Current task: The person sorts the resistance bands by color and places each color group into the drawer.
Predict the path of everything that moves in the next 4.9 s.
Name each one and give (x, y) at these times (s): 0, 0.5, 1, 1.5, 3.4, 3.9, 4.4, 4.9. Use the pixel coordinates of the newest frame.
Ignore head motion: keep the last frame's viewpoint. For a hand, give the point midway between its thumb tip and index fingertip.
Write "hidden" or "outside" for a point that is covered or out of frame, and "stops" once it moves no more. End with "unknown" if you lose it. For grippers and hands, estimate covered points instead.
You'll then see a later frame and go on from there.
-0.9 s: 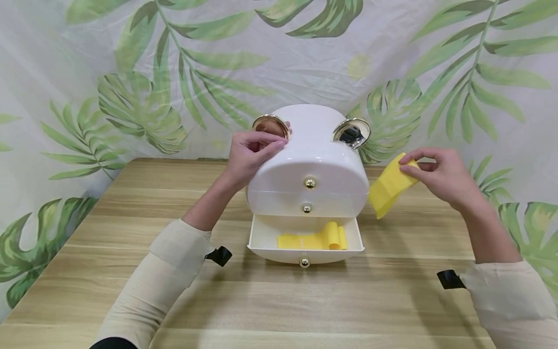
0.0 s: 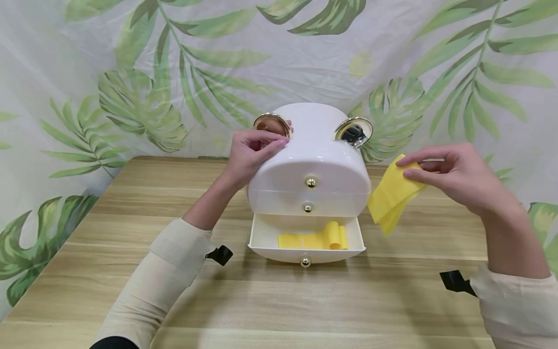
yellow resistance band: (393, 193) (380, 203) (343, 210) (308, 208) hidden (313, 230) stops
right hand: (384, 171) (369, 183) (335, 195) (295, 198) unknown

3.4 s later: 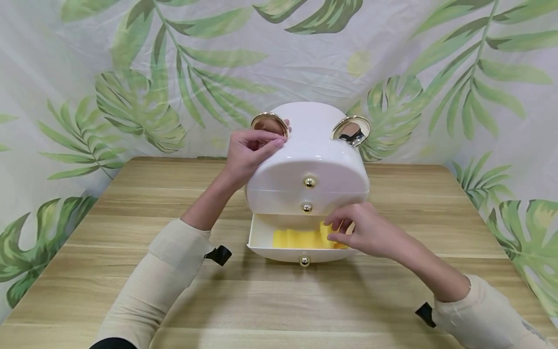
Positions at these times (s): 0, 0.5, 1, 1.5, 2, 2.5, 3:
white drawer with gold knob: (305, 244) (305, 245) (306, 243) (305, 236) (304, 230) (304, 224) (304, 221)

